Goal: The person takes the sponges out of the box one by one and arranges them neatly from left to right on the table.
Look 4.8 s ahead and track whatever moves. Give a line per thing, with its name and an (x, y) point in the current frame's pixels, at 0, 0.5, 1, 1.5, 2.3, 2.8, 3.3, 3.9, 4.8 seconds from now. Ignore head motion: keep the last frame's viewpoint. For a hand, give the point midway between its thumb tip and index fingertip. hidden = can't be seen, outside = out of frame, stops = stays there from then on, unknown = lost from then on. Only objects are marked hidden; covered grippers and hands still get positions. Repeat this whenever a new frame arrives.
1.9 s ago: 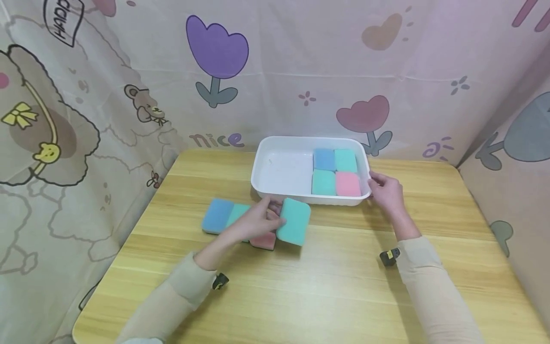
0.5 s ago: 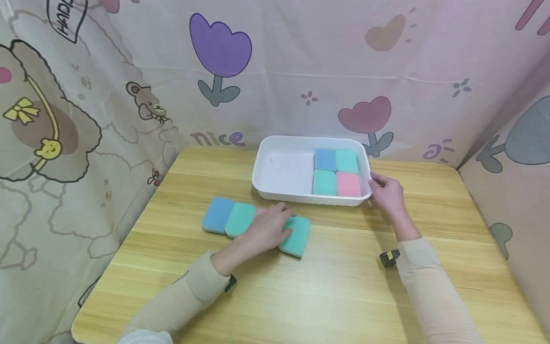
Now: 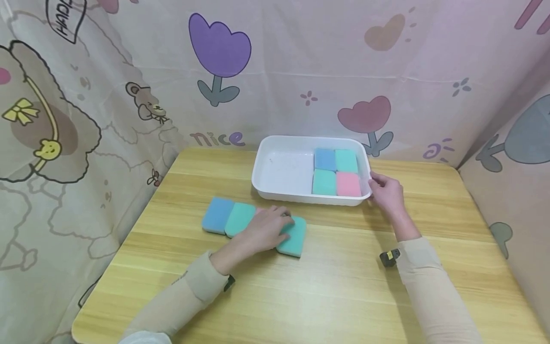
blue sponge: (325, 159) (325, 159) (325, 159) (325, 159) (325, 159) (323, 158) (317, 159) (314, 160) (311, 160)
left hand: (286, 233) (279, 198) (251, 155) stops
right hand: (368, 176) (368, 175) (368, 176) (368, 175) (339, 145) (326, 154) (315, 157) stops

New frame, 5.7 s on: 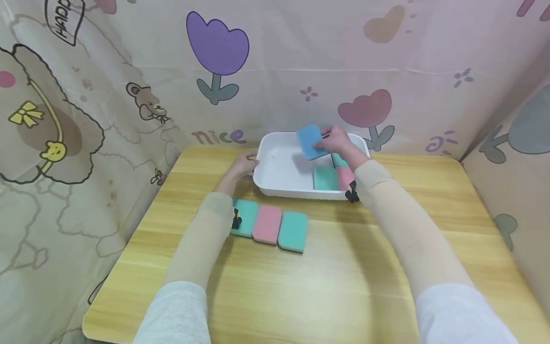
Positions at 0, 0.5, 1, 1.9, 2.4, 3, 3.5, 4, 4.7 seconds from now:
blue sponge: (312, 141) (319, 141) (328, 149) (329, 199) (329, 224) (325, 234) (323, 234) stops
right hand: (314, 140) (324, 140) (334, 150) (336, 199) (334, 221) (329, 231) (326, 231) (323, 230) (327, 219)

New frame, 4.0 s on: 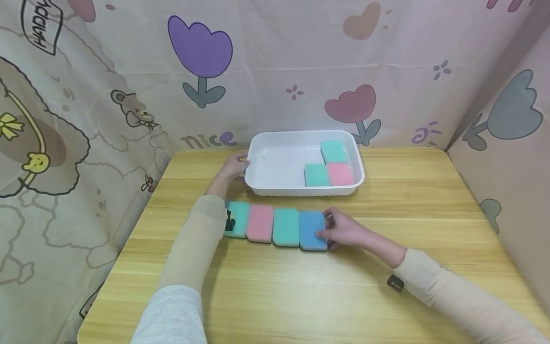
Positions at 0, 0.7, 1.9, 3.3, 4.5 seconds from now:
green sponge: (333, 152) (333, 152) (332, 151) (327, 152) (327, 141)
right hand: (316, 226) (319, 215) (332, 132) (326, 151) (332, 135)

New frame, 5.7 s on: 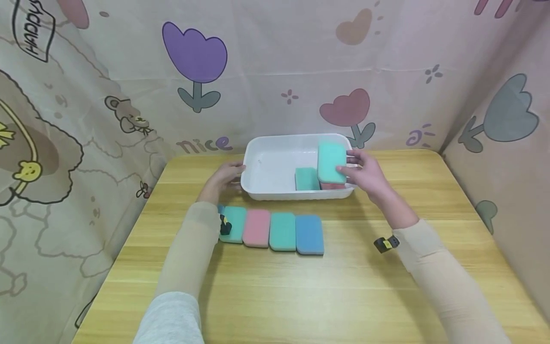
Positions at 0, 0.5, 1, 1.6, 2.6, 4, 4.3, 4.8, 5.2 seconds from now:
green sponge: (332, 162) (336, 194) (340, 220) (340, 231) (337, 235) stops
right hand: (339, 159) (343, 191) (344, 214) (342, 227) (339, 230) (332, 168) (330, 172) (327, 184) (325, 179)

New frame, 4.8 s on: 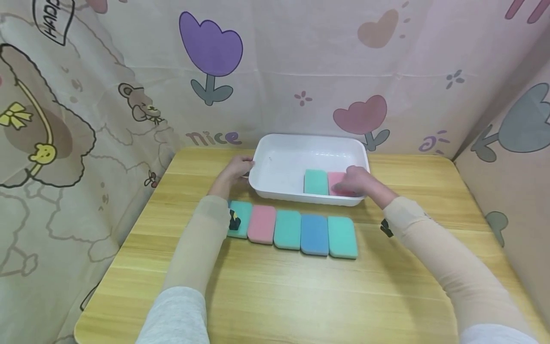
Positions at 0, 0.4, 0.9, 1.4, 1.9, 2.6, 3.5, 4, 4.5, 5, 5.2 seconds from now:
pink sponge: (340, 184) (338, 183) (337, 181) (339, 177) (345, 172) (361, 187) (378, 227) (380, 236) (376, 241) stops
right hand: (336, 185) (335, 180) (336, 174) (340, 168) (348, 162) (364, 177) (375, 213) (376, 223) (373, 229) (374, 219) (376, 202)

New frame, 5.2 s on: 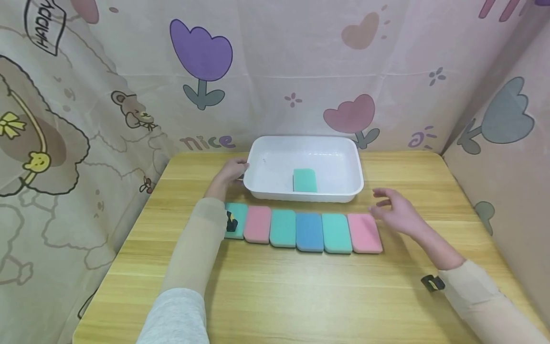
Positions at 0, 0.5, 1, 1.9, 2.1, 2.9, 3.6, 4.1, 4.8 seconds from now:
green sponge: (305, 181) (305, 181) (305, 181) (305, 180) (304, 179) (304, 178) (310, 168) (329, 163) (362, 178)
right hand: (368, 198) (341, 167) (314, 177) (302, 178) (302, 176) (303, 171) (312, 157) (332, 151) (369, 165)

